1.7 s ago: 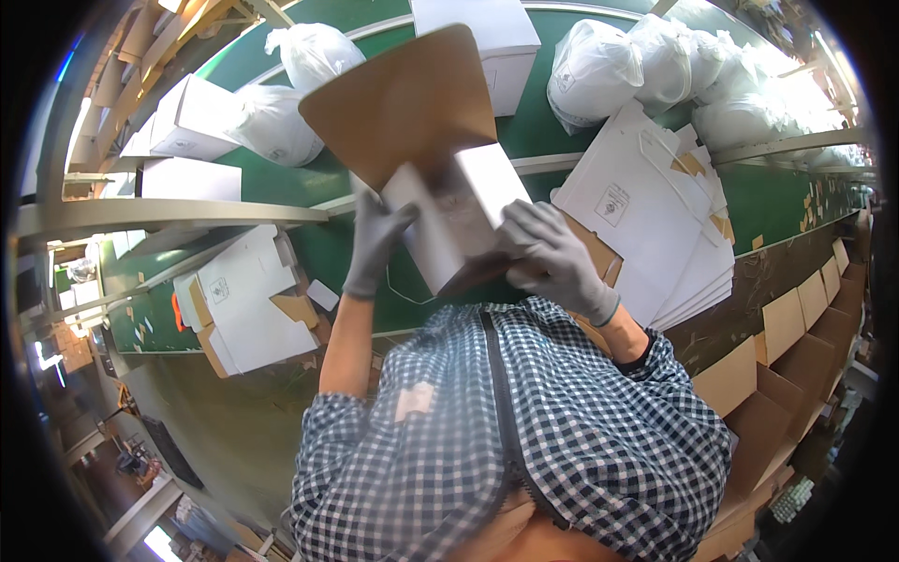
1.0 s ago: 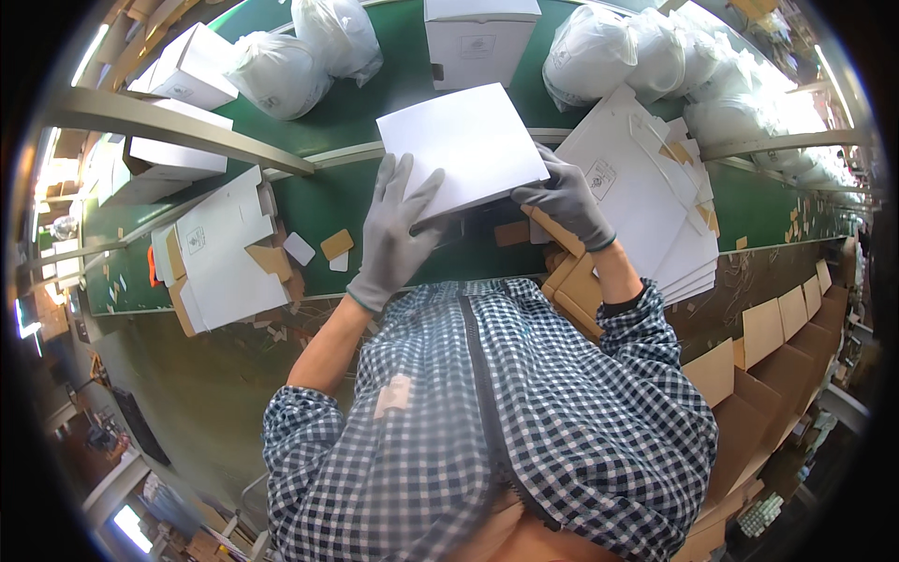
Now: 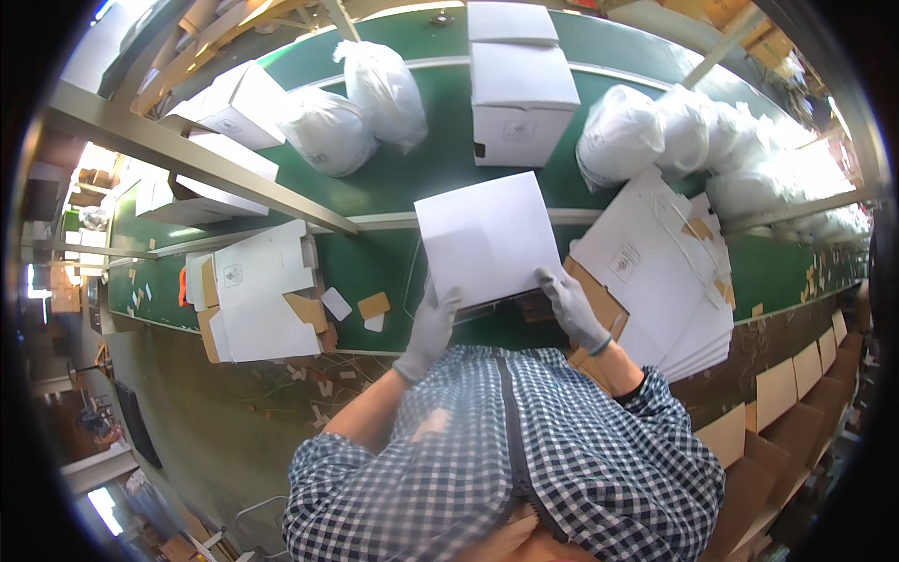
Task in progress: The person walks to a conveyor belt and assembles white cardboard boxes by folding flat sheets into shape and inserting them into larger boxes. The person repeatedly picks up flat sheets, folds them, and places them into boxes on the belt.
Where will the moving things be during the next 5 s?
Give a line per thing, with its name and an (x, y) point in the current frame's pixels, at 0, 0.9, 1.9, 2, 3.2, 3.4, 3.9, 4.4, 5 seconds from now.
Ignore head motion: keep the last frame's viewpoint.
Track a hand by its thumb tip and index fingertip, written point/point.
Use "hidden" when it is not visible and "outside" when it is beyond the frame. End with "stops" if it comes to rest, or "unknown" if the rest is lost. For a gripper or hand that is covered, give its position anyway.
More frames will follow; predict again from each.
white cardboard box: (487, 240) (419, 159) (421, 51) (423, 54) (422, 62) stops
white cardboard box: (646, 274) (646, 274) (646, 274) (646, 274) (572, 252) (545, 284) (539, 275) (562, 210) (557, 222)
item wrapped in white plastic bag: (384, 93) (379, 85) (351, 103) stops
knotted white strap loop: (683, 236) (683, 236) (683, 236) (683, 236) hidden hidden (591, 352) (530, 266) (542, 168)
left hand: (457, 294)/(446, 266) (394, 95)/(374, 103) (434, 119)/(421, 101) (441, 126)/(435, 111) (498, 262)/(508, 238) (384, 295)/(399, 273) (495, 255)/(435, 178) (517, 279)/(486, 207) (520, 226)/(467, 174)
right hand: (539, 274)/(529, 263) (479, 201)/(484, 189) (473, 195)/(485, 170) (509, 213)/(530, 189) (636, 276)/(655, 265) (636, 297)/(637, 283) (555, 355)/(534, 291) (505, 383)/(474, 301) (473, 269)/(503, 132)

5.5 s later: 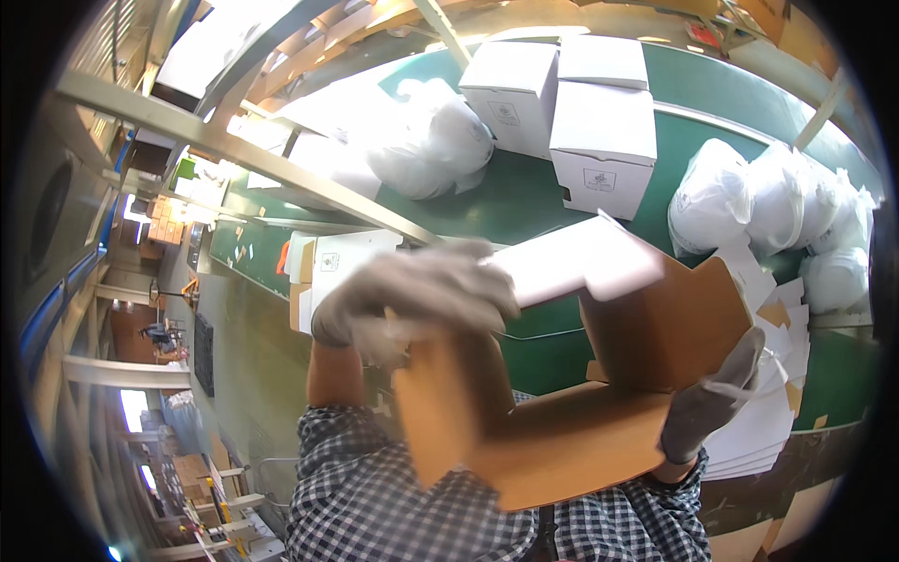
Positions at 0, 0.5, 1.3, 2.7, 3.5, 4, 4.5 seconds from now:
white cardboard box: (562, 358) (589, 311) (533, 323) (586, 415) (538, 372) (609, 264) (645, 226)
knotted white strap loop: (689, 333) (741, 389) (637, 256) (748, 390) stops
left hand: (366, 348)/(490, 321) (403, 393)/(512, 371) (509, 349)/(512, 245) (542, 463)/(578, 433) (408, 358)/(428, 293) (506, 359)/(520, 343) (540, 298)/(536, 272)
right hand: (690, 347)/(739, 319) (721, 350)/(725, 334) (593, 369)/(602, 324) (775, 392)/(784, 339) (630, 386)/(651, 328) (664, 338)/(670, 322) (685, 320)/(688, 314)

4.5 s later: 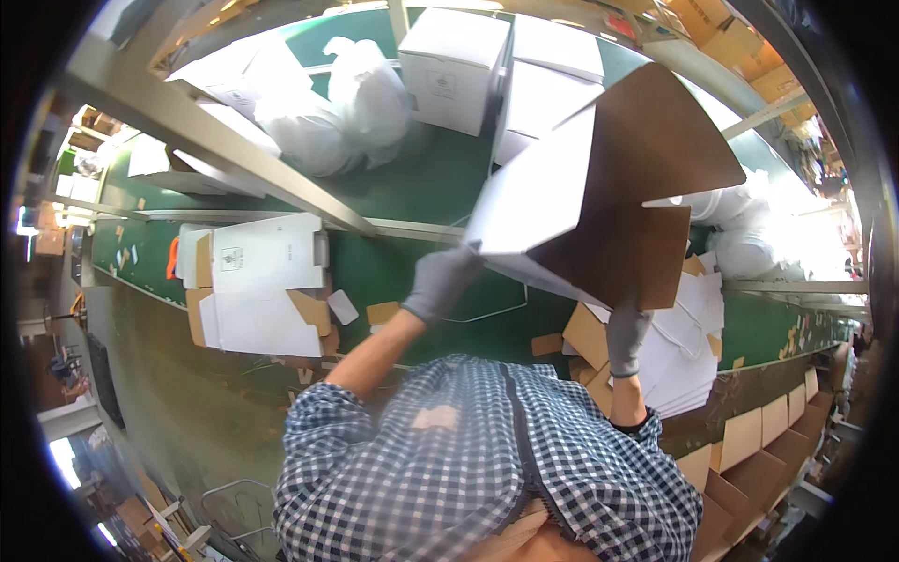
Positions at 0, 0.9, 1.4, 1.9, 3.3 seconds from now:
white cardboard box: (590, 204) (570, 220) (582, 215) hidden (529, 291)
item wrapped in white plastic bag: (368, 96) (368, 96) (395, 149) (501, 180) hidden
left hand: (482, 274)/(475, 248) (409, 172)/(376, 150) (386, 150)/(369, 131) (373, 238)/(362, 194) (485, 349)/(484, 288)
right hand: (628, 286)/(628, 280) (614, 283)/(614, 280) (629, 280)/(625, 285) (612, 288)/(612, 270) (569, 323)/(562, 287)

